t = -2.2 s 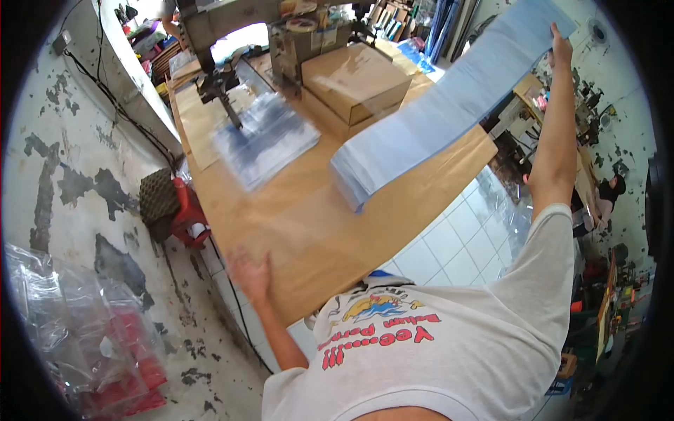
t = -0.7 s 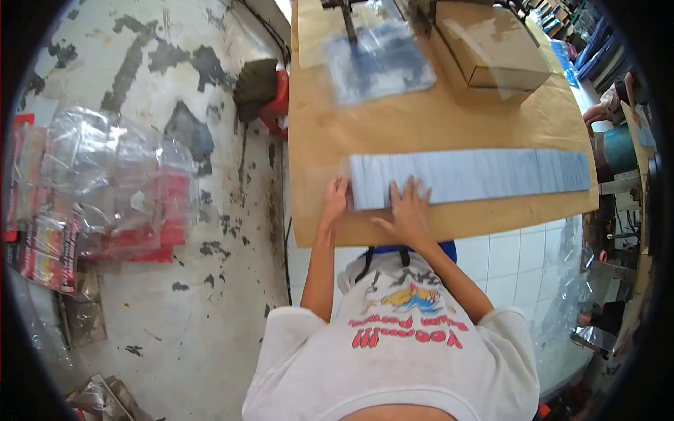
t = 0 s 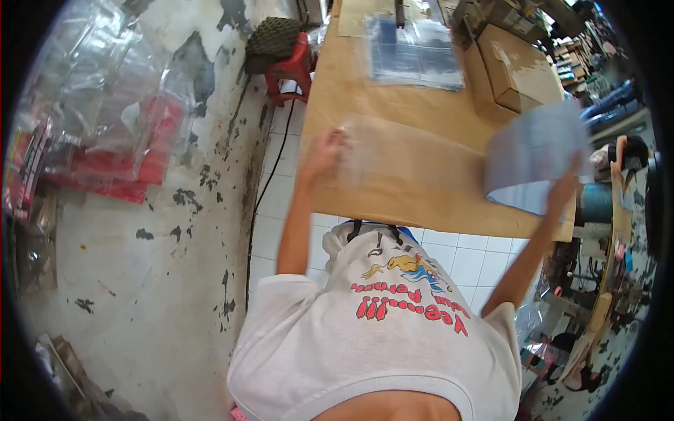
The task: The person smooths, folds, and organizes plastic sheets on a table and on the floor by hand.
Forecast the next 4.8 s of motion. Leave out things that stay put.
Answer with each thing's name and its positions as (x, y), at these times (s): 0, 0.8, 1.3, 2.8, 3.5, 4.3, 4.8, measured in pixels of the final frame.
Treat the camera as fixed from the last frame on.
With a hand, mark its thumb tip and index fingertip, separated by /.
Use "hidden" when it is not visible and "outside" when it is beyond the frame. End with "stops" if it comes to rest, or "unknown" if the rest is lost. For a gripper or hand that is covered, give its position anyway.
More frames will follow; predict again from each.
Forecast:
long folded bluish plastic strip: (521, 158) (562, 190) (568, 198) (476, 183) (523, 164) (581, 190) (572, 172)
left hand: (341, 137)/(346, 137) (172, 158)/(171, 162) (262, 126)/(250, 140) (367, 156)/(355, 151) (365, 175)/(357, 151) (396, 183)/(391, 157) (291, 140)/(288, 150)

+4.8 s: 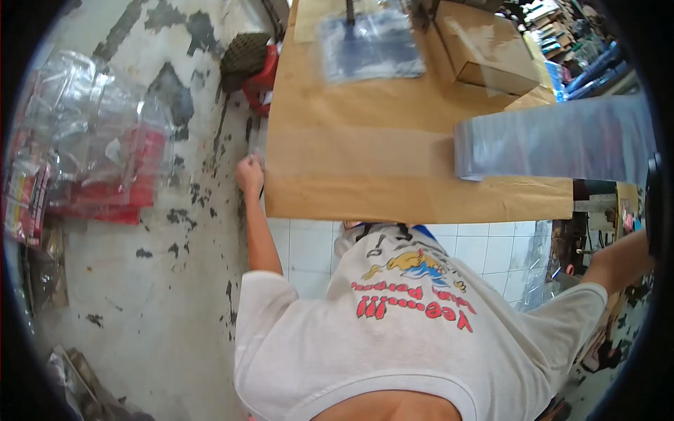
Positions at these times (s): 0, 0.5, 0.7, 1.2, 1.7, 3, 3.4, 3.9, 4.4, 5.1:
long folded bluish plastic strip: (548, 139) (509, 147) (516, 161) (517, 162) (516, 165) (474, 163) (498, 140) (541, 153) (567, 164) (542, 164)
left hand: (257, 152)/(257, 161) (214, 164)/(205, 169) (325, 151)/(296, 143) (334, 145)/(322, 142) (321, 151)/(318, 150) (267, 156)/(270, 159) (223, 155)/(222, 153) (338, 148)/(320, 132) (326, 138)/(305, 129) (364, 143)/(348, 130)
right hand: (638, 185)/(636, 186) (636, 160)/(635, 169) (621, 164)/(619, 175) (590, 171)/(590, 183) (490, 157)/(497, 147) (359, 164)/(377, 143) (553, 99)/(556, 87) unknown

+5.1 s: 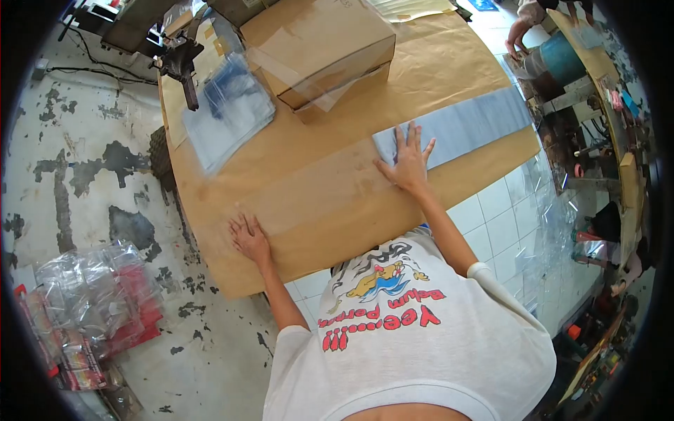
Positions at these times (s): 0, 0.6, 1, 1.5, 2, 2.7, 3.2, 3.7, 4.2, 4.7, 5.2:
long folded bluish plastic strip: (458, 127) (454, 142) (479, 316) (514, 247) (399, 175) (423, 162) (416, 157) (397, 173) (382, 201) (475, 162) (502, 132)
left hand: (255, 219)/(239, 214) (250, 228)/(247, 229) (162, 268)/(163, 270) (221, 244)/(196, 236) (263, 233)/(238, 221) (213, 250)/(207, 254) (209, 253)/(210, 257) (204, 257)/(208, 258) (170, 257)/(167, 261) (234, 239)/(211, 236) (225, 241)/(207, 237)
right hand: (385, 160)/(400, 129) (433, 142)/(436, 128) unknown

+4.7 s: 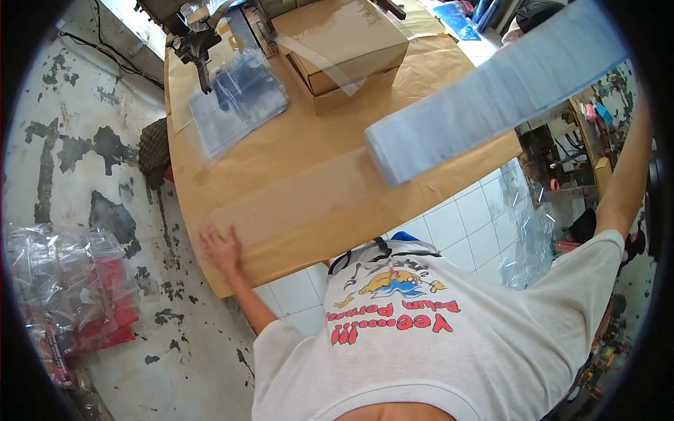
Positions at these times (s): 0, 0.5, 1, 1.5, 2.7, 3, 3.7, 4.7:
long folded bluish plastic strip: (495, 97) (496, 115) (456, 134) (446, 137) (432, 92) (405, 91) (429, 137) (413, 150)
left hand: (232, 227)/(206, 224) (220, 231)/(199, 227) (232, 229)/(204, 231) (230, 227)/(209, 229) (220, 247)/(192, 242) (171, 263)/(166, 261) (229, 238)/(207, 238) (255, 211)/(246, 208)

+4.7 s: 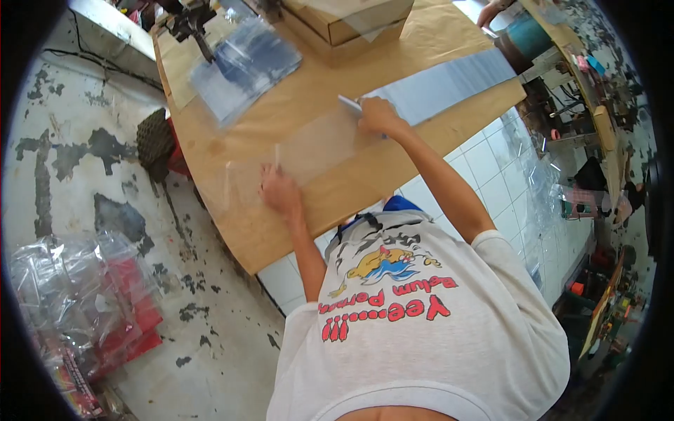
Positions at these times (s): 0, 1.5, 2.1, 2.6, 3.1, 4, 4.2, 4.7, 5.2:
long folded bluish plastic strip: (437, 88) (430, 80) (432, 81) (507, 12) (463, 35) (456, 57) (455, 58) (454, 59) (432, 85)
left hand: (282, 168)/(271, 168) (263, 175)/(241, 175) (287, 165)/(278, 162) (169, 254)/(166, 251) (290, 166)/(259, 165) (275, 169)/(247, 169) (276, 169)/(247, 168) (275, 170)/(246, 169) (236, 202)/(210, 207)
right hand: (365, 121)/(362, 107) (422, 84)/(423, 72) (371, 114)/(372, 96) unknown

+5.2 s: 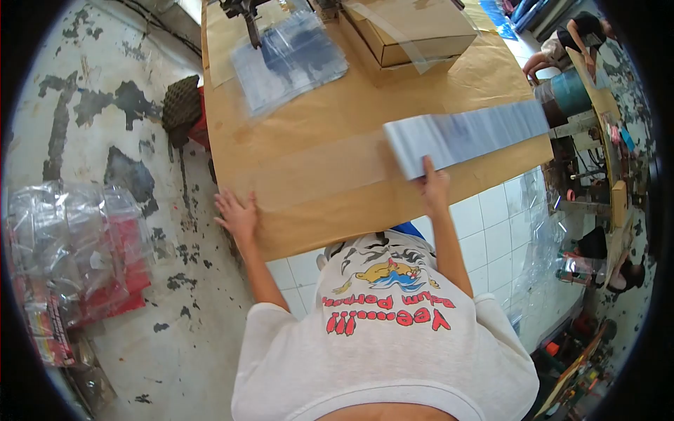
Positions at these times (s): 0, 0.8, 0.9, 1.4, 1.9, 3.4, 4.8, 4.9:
long folded bluish plastic strip: (469, 134) (420, 159) (420, 160) (421, 164) (479, 117) (455, 135) (478, 132) (480, 131)
left hand: (251, 194)/(224, 192) (290, 190)/(280, 177) (291, 188)/(281, 175) (302, 186)/(290, 178) (197, 243)/(196, 246) (305, 159)/(275, 145) (330, 160)/(302, 142) (329, 164)/(296, 145)
right hand: (425, 159)/(420, 173) (311, 195)/(313, 165) (318, 187)/(322, 159) (310, 193)/(324, 179) (556, 81)/(553, 69) (347, 153)/(355, 133) (484, 116)/(492, 110) (430, 130)/(439, 117)

